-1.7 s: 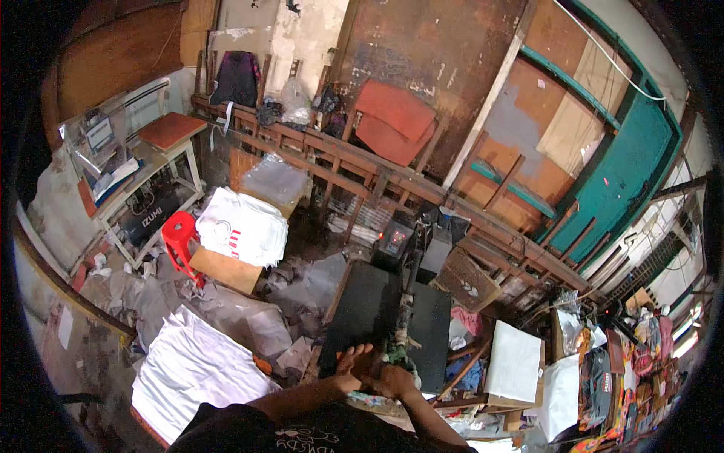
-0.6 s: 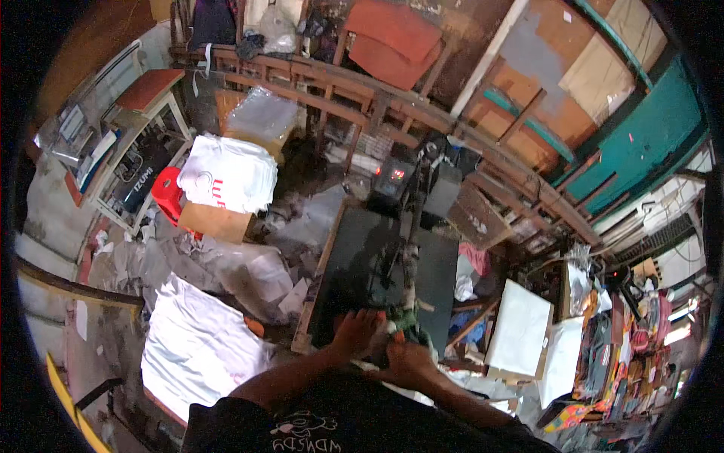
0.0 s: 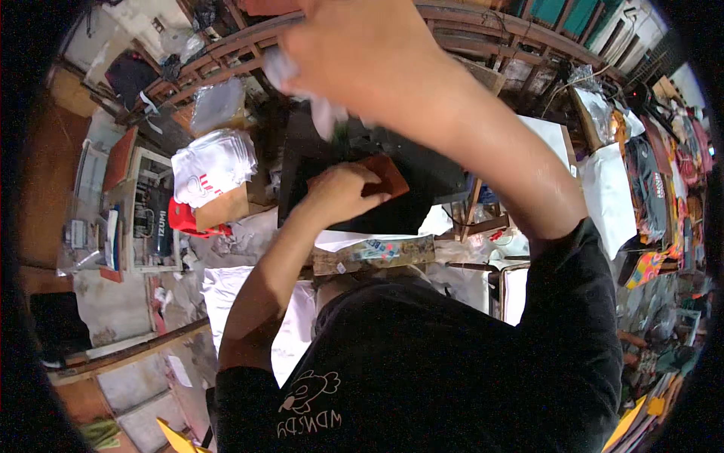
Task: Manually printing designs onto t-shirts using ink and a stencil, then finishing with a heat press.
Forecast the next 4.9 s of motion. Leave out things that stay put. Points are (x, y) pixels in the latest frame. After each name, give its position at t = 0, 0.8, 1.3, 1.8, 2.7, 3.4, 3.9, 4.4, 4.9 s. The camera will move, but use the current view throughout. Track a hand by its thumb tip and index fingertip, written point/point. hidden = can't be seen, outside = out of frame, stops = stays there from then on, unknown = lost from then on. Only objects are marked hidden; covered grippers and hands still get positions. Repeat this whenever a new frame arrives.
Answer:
black heat press lid with lever handle: (371, 153) (365, 139) stops
orange rubbing pad: (373, 178) (377, 113) (323, 269) (366, 254) (382, 178) (381, 163) (407, 186) (412, 199) (407, 202)
left hand: (384, 198)/(377, 185) (373, 123)/(365, 114) (303, 244)/(312, 242) (278, 284)/(267, 284) stops
right hand: (323, 60)/(315, 39) (480, 239)/(468, 215) (388, 271)/(357, 256) (367, 243)/(371, 230) (381, 184)/(378, 168) (375, 167)/(378, 148) (414, 199)/(404, 181) (410, 212)/(409, 193) (401, 212)/(405, 193)

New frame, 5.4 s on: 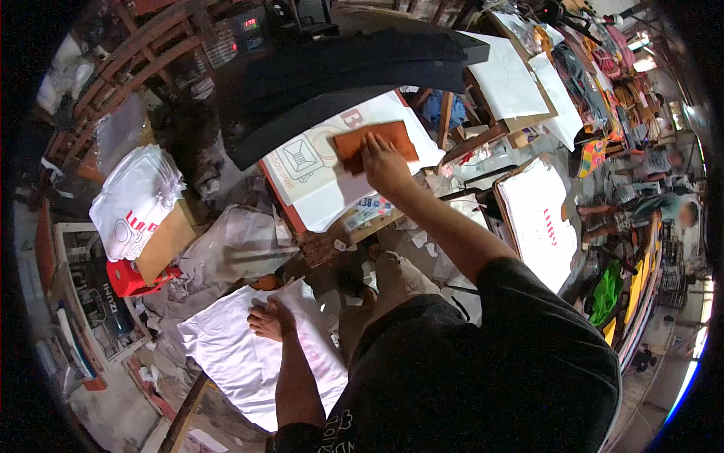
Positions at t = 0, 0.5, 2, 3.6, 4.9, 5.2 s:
orange rubbing pad: (376, 146) (368, 154) (358, 101) (336, 151) (360, 163) (357, 163)
right hand: (371, 160)/(368, 139) (367, 167)/(359, 148) (352, 117)/(351, 97) (334, 158)/(325, 142) (374, 173)/(356, 155) (371, 176)/(357, 158)

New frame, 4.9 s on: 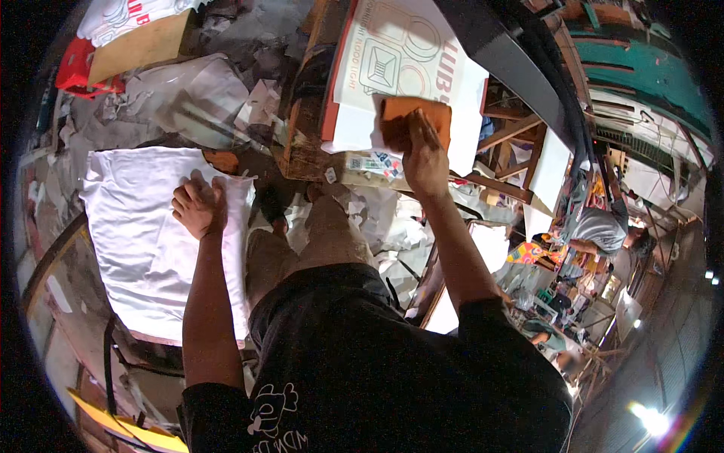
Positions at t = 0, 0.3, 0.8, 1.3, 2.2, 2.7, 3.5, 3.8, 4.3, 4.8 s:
orange rubbing pad: (415, 122) (412, 120) (430, 115) (354, 99) (393, 66) (387, 15) (393, 15) (396, 16) (362, 85) (612, 176)
left hand: (219, 180)/(188, 178) (218, 180)/(187, 177) (219, 177)/(188, 175) (216, 178)/(188, 177) (218, 180)/(191, 179) (220, 182)/(191, 178) (220, 181)/(192, 177) (221, 179)/(197, 174) (218, 177)/(190, 175) (286, 163)/(279, 158)
right hand: (417, 141)/(419, 113) (413, 140)/(417, 116) (412, 133)/(421, 114) (354, 113)/(361, 88) (378, 85)/(385, 60) (365, 30)/(374, 13) (360, 32)/(373, 12) (368, 28)/(376, 17) (364, 108)/(367, 89) (617, 196)/(609, 181)

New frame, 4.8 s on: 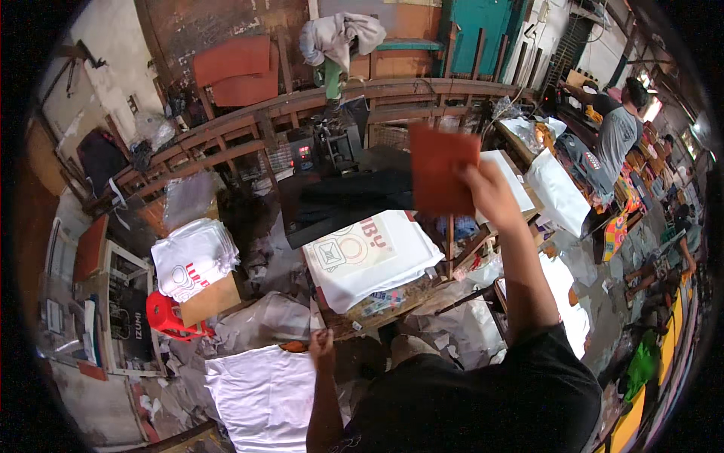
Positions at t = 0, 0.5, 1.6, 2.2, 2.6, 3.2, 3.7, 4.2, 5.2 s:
orange rubbing pad: (443, 170) (375, 185) (375, 185) (375, 185) (375, 185) hidden hidden hidden hidden
white LUBY t-shirt with transfer sheet: (364, 251) (371, 261) (387, 281) (507, 365) (579, 328) (604, 294) (543, 319) (544, 322) (539, 326)
left hand: (329, 333)/(325, 332) (335, 314)/(324, 304) (340, 327)/(370, 328) (405, 290)/(412, 293) (555, 230)/(550, 239) (572, 229)/(568, 236) (497, 279)/(494, 279) (495, 278)/(489, 278) (487, 280)/(481, 279)
right hand: (456, 174)/(445, 175) (382, 245)/(371, 225) (419, 339)/(414, 340) (579, 393)/(574, 387) (623, 383)/(619, 384) (623, 369)/(618, 367) (544, 388)/(539, 390) (545, 395)/(540, 397) (536, 400)/(532, 402)

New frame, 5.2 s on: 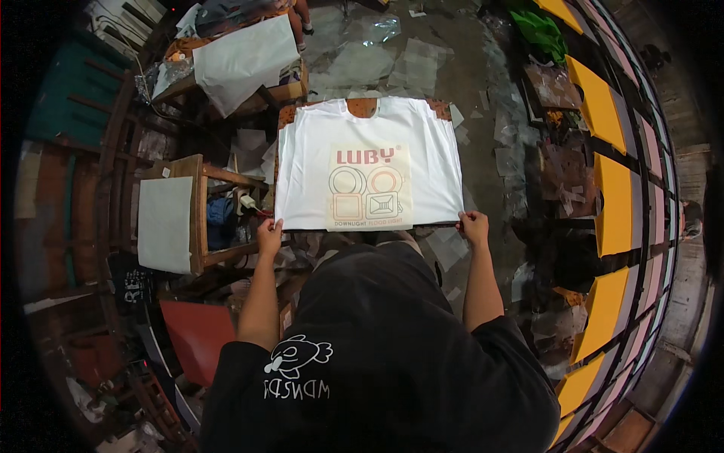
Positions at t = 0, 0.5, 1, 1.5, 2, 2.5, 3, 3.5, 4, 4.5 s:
white LUBY t-shirt with transfer sheet: (369, 170) (368, 170) (369, 168) (368, 169) (365, 169) (365, 170) (362, 171) (343, 181) stops
left hand: (281, 220)/(279, 225) (283, 223)/(277, 226) (283, 222)/(276, 225) (287, 222)/(276, 222) (289, 220)/(279, 219) (290, 220)/(280, 219) (279, 231)/(278, 241) (325, 299)/(324, 309) (334, 330)/(336, 334) (358, 412)/(351, 423)
right hand: (461, 213)/(461, 217) (458, 217)/(460, 220) (456, 214)/(460, 216) (457, 215)/(460, 217) (457, 214)/(460, 216) (467, 209)/(469, 215) (431, 180)/(435, 182) (350, 263)/(347, 258) (397, 264)/(403, 256) (402, 274)/(398, 268)

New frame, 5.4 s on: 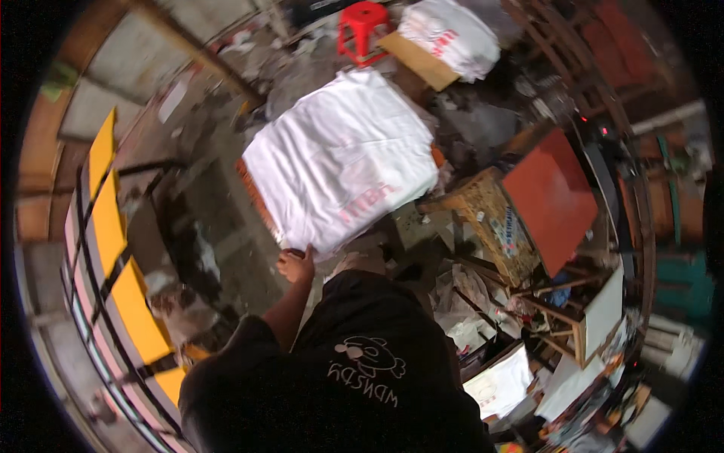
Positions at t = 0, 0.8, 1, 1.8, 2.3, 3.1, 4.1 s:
white t-shirt with faint red print: (342, 161) (341, 160) (338, 159) (335, 161) (342, 157) (339, 163) (310, 125)
left hand: (311, 248)/(287, 252) (331, 241)/(323, 245) (318, 238)/(313, 241) (292, 236)/(300, 239) (336, 246)/(338, 241) (299, 223)/(316, 218) (198, 243)/(202, 225)

